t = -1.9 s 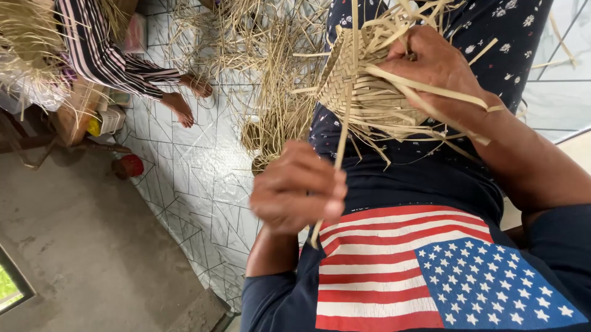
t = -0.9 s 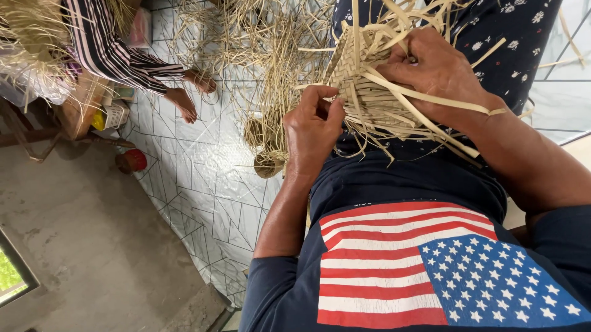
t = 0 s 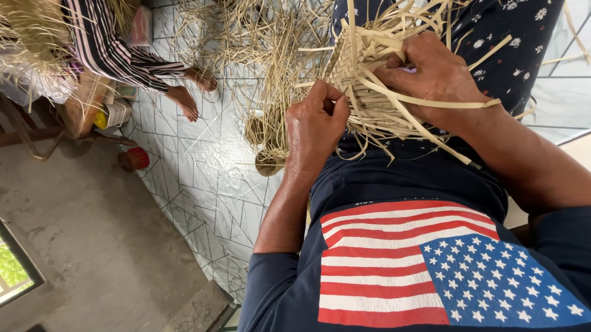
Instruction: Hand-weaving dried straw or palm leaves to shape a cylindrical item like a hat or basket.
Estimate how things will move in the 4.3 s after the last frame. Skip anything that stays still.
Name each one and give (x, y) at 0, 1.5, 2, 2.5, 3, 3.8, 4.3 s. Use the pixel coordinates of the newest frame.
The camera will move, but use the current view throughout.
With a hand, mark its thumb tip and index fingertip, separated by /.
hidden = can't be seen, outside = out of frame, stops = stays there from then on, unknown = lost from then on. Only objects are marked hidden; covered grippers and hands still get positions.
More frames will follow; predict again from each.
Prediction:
partly woven straw basket: (374, 81) (380, 76) (384, 78) (390, 76) (392, 75) (391, 78) (382, 80)
small purple weaving tool: (408, 69) (413, 68) (426, 60) (431, 48) hidden hidden hidden
left hand: (340, 100)/(338, 104) (351, 88)/(350, 90) (328, 80)/(333, 54) (348, 87)/(346, 51) (348, 90)/(347, 51) (357, 84)/(354, 71) (338, 86)/(342, 84)
right hand: (389, 79)/(376, 70) (394, 79)/(380, 70) (402, 66)/(393, 61) (410, 48)/(399, 46) (439, 45)/(419, 51) (521, 23)/(488, 14) (435, 85)/(419, 54)

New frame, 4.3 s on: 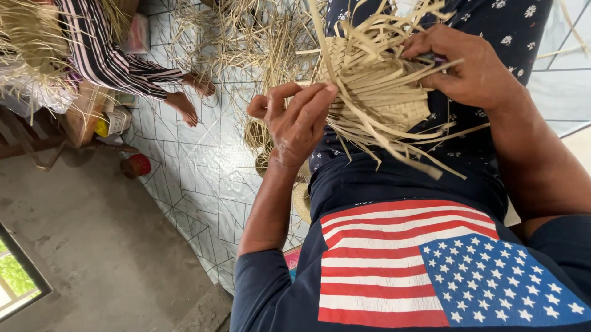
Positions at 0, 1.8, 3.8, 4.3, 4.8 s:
partly woven straw basket: (374, 81) (378, 86) (369, 74) (366, 72) (364, 75)
left hand: (331, 88)/(334, 86) (338, 126)/(325, 121) (334, 81)/(321, 61) (334, 83)/(321, 62) (334, 80)/(322, 57)
right hand: (427, 85)/(410, 55) (413, 94)/(402, 45) unknown

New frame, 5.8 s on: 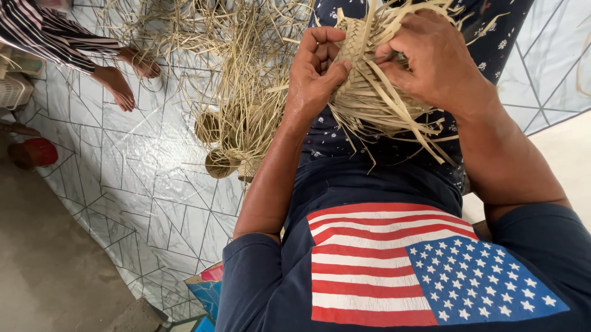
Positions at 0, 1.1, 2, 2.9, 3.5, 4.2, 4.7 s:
partly woven straw basket: (375, 72) (376, 71) (374, 68) (380, 39) (391, 55) (391, 53) (380, 65)
left hand: (347, 68)/(340, 38) (355, 79)/(346, 58) (341, 71)/(338, 52) (356, 75)/(349, 59) (357, 87)/(349, 46) (366, 82)/(349, 31) (367, 56)/(340, 16)
right hand: (385, 65)/(387, 57) (377, 68)/(383, 55) (375, 59)/(384, 56) (391, 78)/(399, 60) (453, 80)/(459, 65) (388, 97)/(379, 77) (408, 86)/(400, 74)

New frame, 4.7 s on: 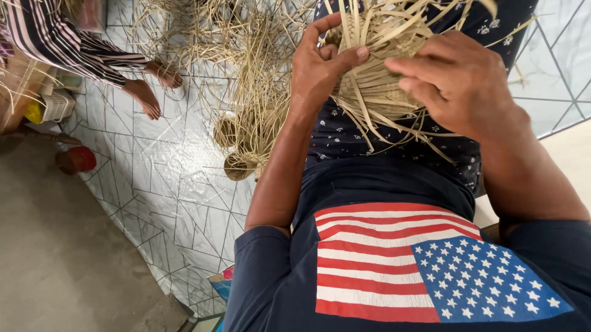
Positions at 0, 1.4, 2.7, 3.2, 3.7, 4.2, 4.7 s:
partly woven straw basket: (377, 63) (383, 76) (381, 68) (376, 67) (375, 66) (373, 66) (378, 67)
left hand: (365, 54)/(337, 17) (379, 57)/(365, 12) (355, 123)/(349, 108) (341, 89)/(338, 92) (345, 84)/(342, 89) (346, 89)/(349, 87) (354, 83)/(354, 62)
right hand: (405, 81)/(395, 70) (389, 66)/(392, 74) (393, 62)/(391, 66) (388, 61)/(391, 65) (390, 63)/(387, 66) (388, 64)/(383, 66) (397, 64)/(386, 68)

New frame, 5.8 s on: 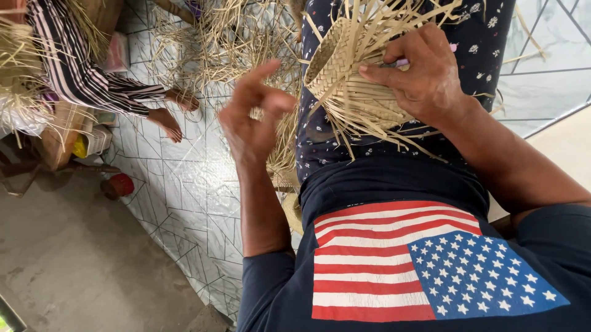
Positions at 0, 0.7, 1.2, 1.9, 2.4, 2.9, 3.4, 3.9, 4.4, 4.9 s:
left hand: (292, 93)/(275, 63) (321, 75)/(331, 75) (346, 96)/(335, 73) (328, 79)/(327, 82) (336, 79)/(328, 68) (341, 80)/(334, 72) (338, 82)/(331, 74) (334, 81)/(328, 76) (325, 81)/(321, 74) (325, 82)/(321, 72)
right hand: (380, 64)/(362, 69) (464, 28)/(442, 30) (539, 7)/(526, 13) (530, 8)/(514, 9) (529, 16)/(517, 7) (524, 12)/(510, 12) (525, 14)/(511, 12) (523, 14)/(510, 11) (532, 14)/(515, 12) (533, 10)/(521, 14)

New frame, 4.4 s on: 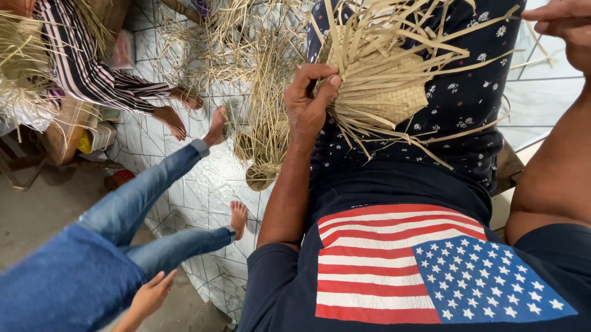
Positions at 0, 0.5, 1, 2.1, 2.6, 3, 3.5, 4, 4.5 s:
left hand: (337, 82)/(333, 75) (337, 83)/(333, 73) (336, 81)/(332, 72) (341, 73)/(332, 66) (336, 66)/(329, 55) (334, 74)/(327, 47) (344, 66)/(339, 39) stops
right hand: (545, 19)/(528, 17) (547, 15)/(534, 20) (547, 15)/(536, 21) (562, 10)/outside outside outside (374, 72)/(386, 73) (380, 61)/(388, 68) (388, 71)/(388, 68)

